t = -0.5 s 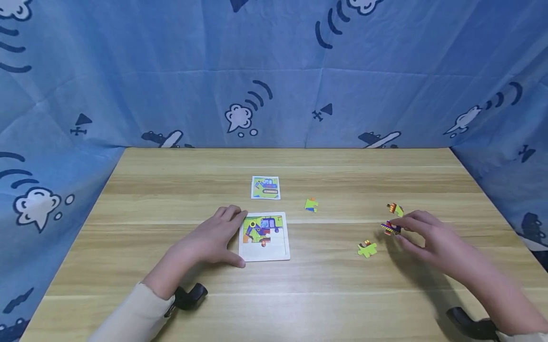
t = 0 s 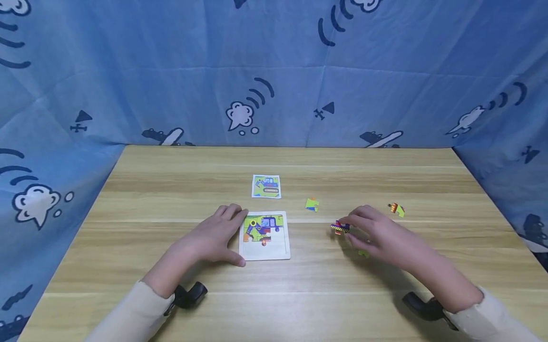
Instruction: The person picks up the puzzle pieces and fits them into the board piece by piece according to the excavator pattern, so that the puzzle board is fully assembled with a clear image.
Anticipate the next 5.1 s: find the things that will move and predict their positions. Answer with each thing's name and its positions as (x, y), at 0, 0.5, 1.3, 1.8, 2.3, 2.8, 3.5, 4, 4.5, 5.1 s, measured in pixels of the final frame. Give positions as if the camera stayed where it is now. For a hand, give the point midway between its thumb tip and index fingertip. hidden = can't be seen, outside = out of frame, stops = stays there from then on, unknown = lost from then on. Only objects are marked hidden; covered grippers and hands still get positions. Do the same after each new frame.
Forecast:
purple and red puzzle piece: (340, 228) (307, 230) (273, 233) stops
right hand: (352, 232) (321, 233) (288, 235) (286, 237) (286, 238) (286, 238) (323, 207) (321, 207) (322, 205) (321, 203)

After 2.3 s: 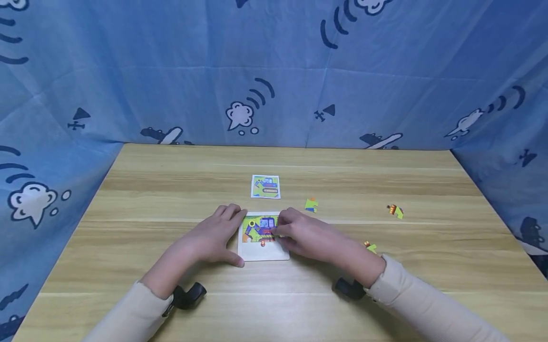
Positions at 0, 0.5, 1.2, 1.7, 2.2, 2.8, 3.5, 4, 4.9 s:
green puzzle piece with blue corner: (311, 205) (311, 205) (310, 205) (310, 205) (310, 204) (308, 200) (269, 224) (250, 244) (248, 249)
right hand: (285, 239) (285, 239) (322, 208) (320, 208) (321, 206) (320, 204) (281, 228) (263, 246) (262, 251)

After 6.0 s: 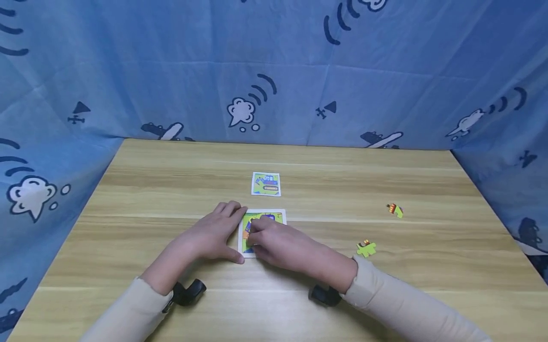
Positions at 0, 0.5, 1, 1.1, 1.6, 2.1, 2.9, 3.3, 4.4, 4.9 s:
green puzzle piece with small track detail: (366, 249) (366, 249) (366, 249) (366, 249) (366, 249) (368, 250) (366, 250) (363, 249) (356, 236) (322, 235)
right hand: (262, 249) (262, 250) (295, 243) (308, 240) (368, 246) (379, 251) (376, 252) (375, 253) (368, 243) (335, 240)

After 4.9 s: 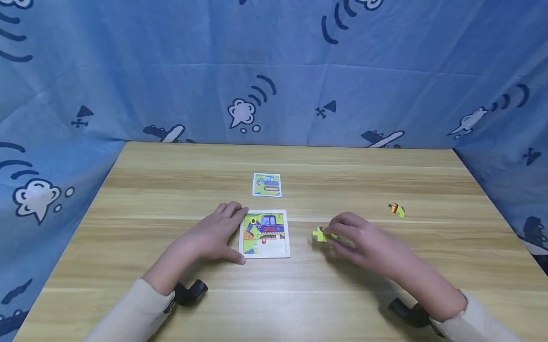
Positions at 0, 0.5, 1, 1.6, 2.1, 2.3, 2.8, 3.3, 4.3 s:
green puzzle piece with small track detail: (322, 235) (284, 239) (268, 244) stops
right hand: (335, 240) (298, 243) (279, 251) (274, 253) (274, 254) (274, 254) (277, 254) (333, 235) (409, 214)

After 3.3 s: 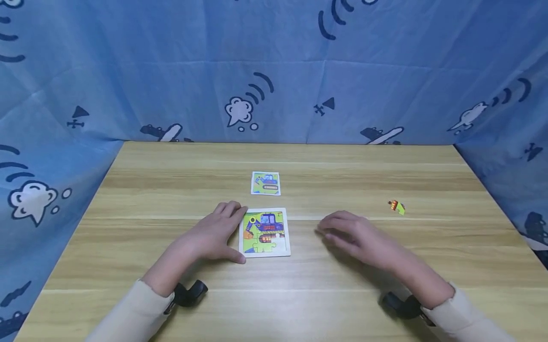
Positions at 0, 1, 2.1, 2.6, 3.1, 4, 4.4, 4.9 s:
green puzzle piece with orange striped track: (396, 206) (396, 208) (393, 211) (398, 206) (379, 212) (318, 225) (294, 234) (277, 244)
right hand: (332, 233) (409, 212) (404, 213) (409, 210) (392, 215) (328, 226) (304, 237) (288, 247)

